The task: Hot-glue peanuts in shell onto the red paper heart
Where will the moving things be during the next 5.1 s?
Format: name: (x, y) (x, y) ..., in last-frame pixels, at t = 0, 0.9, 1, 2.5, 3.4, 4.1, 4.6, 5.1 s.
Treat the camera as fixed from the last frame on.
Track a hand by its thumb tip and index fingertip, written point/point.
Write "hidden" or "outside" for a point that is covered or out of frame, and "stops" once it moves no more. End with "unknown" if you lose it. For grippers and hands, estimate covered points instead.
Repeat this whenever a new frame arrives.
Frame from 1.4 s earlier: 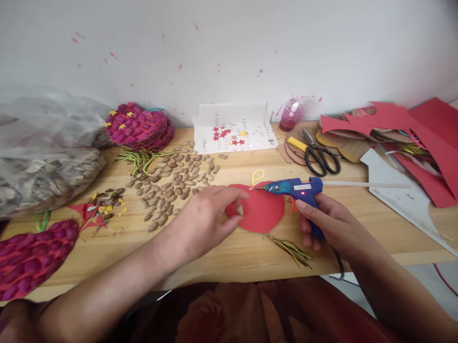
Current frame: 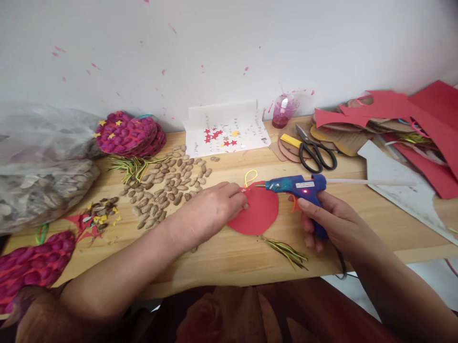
blue hot glue gun: (303, 188) (303, 179) (303, 179) (300, 179) (299, 180) (299, 180) (309, 189) (310, 197)
left hand: (244, 207)/(243, 207) (260, 191)/(257, 192) (260, 191)/(257, 192) (256, 189)/(258, 192) (253, 190)/(256, 192) stops
right hand: (295, 200)/(300, 207) (293, 185)/(289, 190) (293, 185)/(289, 190) (290, 187)/(284, 191) (288, 189)/(282, 189) (289, 189)/(283, 190) (298, 198)/(297, 207) (300, 208)/(308, 223)

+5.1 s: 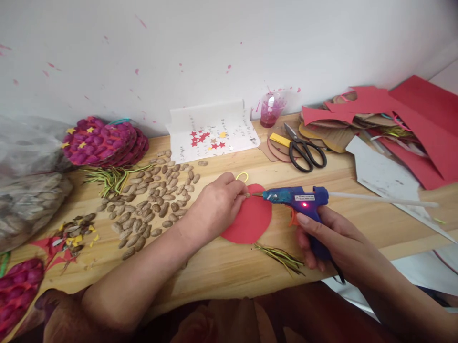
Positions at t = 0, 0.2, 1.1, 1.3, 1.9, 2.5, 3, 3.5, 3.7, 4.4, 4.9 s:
right hand: (293, 212)/(302, 227) (292, 213)/(301, 227) (293, 209)/(304, 238) (293, 208)/(303, 238) (291, 207)/(301, 234) (289, 207)/(301, 232) (291, 204)/(301, 229) (290, 208)/(303, 235) (289, 207)/(301, 233) (289, 209)/(302, 233) (297, 204)/(303, 223)

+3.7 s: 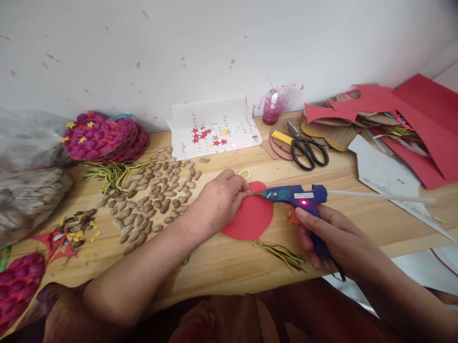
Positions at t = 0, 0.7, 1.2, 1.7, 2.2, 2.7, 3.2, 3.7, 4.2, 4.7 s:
blue hot glue gun: (301, 197) (302, 198) (309, 192) (314, 189) (297, 179) (294, 177) (293, 178) stops
left hand: (240, 192)/(247, 193) (241, 192)/(247, 193) (242, 192)/(248, 194) (227, 191)/(240, 187) (234, 213)/(252, 193) (244, 193)/(248, 193) (242, 190)/(247, 194) (241, 188)/(246, 194) (228, 197)/(245, 187) (232, 209)/(250, 193)
right hand: (291, 205)/(303, 230) (291, 206)/(303, 231) (299, 201)/(305, 220) (305, 198)/(307, 215) (288, 185)/(290, 209) (285, 185)/(280, 193) (283, 185)/(278, 195) (282, 185)/(279, 199) (282, 186)/(277, 196) (280, 186)/(278, 194)

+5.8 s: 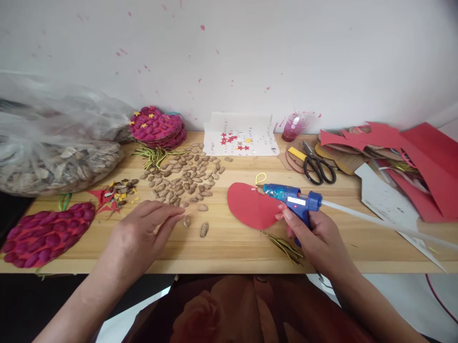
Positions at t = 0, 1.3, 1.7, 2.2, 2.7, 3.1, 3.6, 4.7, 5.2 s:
blue hot glue gun: (295, 201) (287, 203) (287, 201) (288, 199) (287, 200) (289, 201) (284, 210) (267, 216) (264, 220)
left hand: (180, 217)/(183, 214) (192, 233)/(200, 228) (194, 231)/(202, 226) (200, 232)/(207, 227) (201, 232)/(207, 225) (200, 233)/(207, 224) (202, 235)/(210, 227) stops
right hand: (285, 209)/(287, 222) (277, 213)/(284, 223) (278, 209)/(289, 228) (279, 207)/(289, 225) (278, 210)/(286, 223) (280, 211)/(286, 222) (277, 219)/(280, 212) (276, 227)/(272, 207) (274, 228)/(271, 208)

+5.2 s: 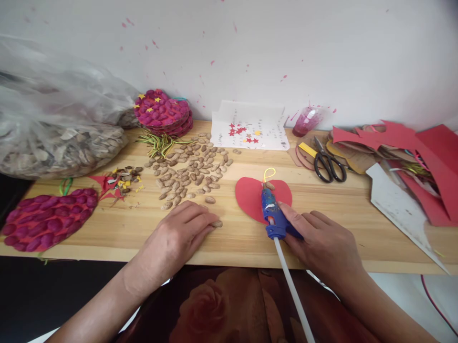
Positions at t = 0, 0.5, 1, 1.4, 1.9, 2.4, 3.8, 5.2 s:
peanut in shell: (218, 224) (217, 224) hidden hidden hidden hidden (216, 224) (256, 215)
left hand: (212, 228)/(220, 222) (212, 228)/(220, 223) (224, 225)/(236, 218) (240, 213)/(254, 204) (239, 214)/(254, 204) (238, 214)/(254, 204) (213, 217)/(217, 219) (256, 213)/(254, 215)

